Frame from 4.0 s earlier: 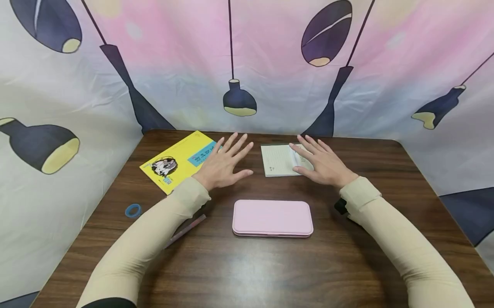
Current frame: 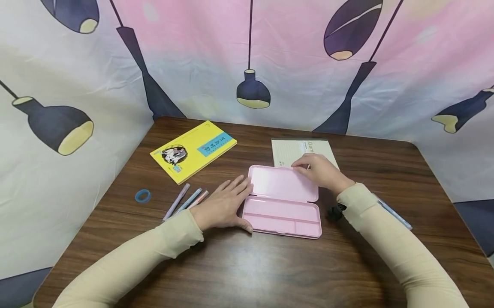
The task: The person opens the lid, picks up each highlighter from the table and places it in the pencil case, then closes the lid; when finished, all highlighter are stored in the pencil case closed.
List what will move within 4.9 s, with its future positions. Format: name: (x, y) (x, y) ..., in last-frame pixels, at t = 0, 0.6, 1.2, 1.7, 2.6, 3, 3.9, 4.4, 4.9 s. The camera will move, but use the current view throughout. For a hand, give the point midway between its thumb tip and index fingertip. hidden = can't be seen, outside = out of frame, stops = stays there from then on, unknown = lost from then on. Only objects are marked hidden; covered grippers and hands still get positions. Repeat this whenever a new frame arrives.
yellow highlighter: hidden hidden hidden hidden (380, 232) (381, 231) (377, 228) (359, 213) (330, 200)
right hand: (288, 168) (291, 180) (298, 183) (335, 204) (384, 239) (383, 240) (381, 239) (364, 224) (330, 206)

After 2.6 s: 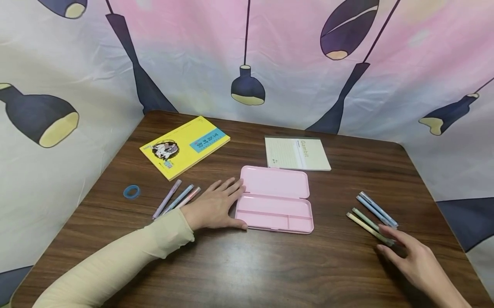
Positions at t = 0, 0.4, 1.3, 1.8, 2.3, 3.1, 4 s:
yellow highlighter: (369, 229) (370, 229) (366, 226) (350, 211) (322, 199) (277, 201) (267, 202)
right hand: (373, 236) (372, 237) (370, 236) (354, 222) (322, 204) (281, 209) (269, 206)

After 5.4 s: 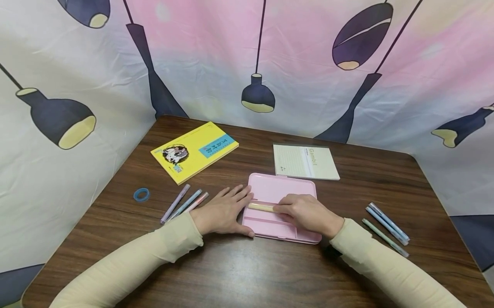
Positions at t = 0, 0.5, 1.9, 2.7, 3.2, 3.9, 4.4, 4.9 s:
right hand: (271, 214) (272, 214) (332, 213) (389, 244) (394, 248) (390, 248) (389, 246) (388, 244)

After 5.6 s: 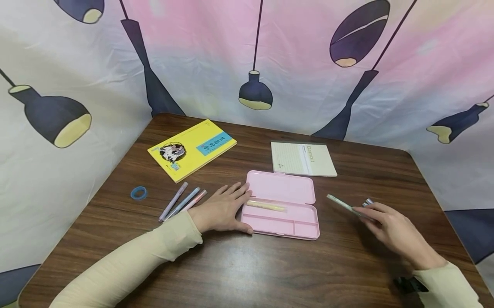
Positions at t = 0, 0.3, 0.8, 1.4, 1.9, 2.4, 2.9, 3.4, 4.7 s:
green highlighter: (349, 208) (322, 200) (285, 203) (270, 209) stops
right hand: (355, 217) (325, 207) (289, 210) (274, 216) (270, 214) (267, 214) (268, 214) (268, 213) (294, 205)

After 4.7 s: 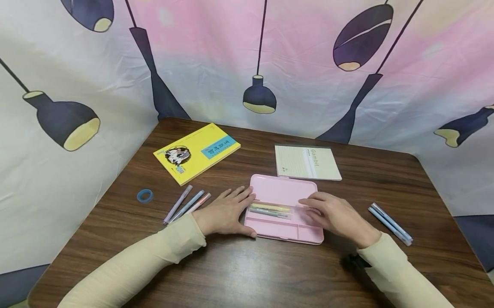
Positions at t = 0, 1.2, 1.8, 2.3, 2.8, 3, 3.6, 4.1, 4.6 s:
blue highlighter: (389, 226) (389, 226) (389, 224) (389, 224) (388, 224) (388, 224) (388, 224) (387, 223) (354, 209)
right hand: (298, 209) (396, 234) (391, 234) (390, 233) (389, 233) (389, 233) (389, 233) (387, 231) (357, 218)

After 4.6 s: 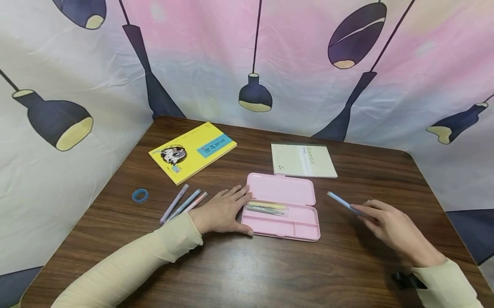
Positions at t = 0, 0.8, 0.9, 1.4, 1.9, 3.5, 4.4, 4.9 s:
blue highlighter: (349, 206) (291, 207) (283, 208) (269, 211) stops
right hand: (352, 215) (293, 212) (286, 214) (273, 216) (268, 216) (268, 218) (271, 217) (290, 214)

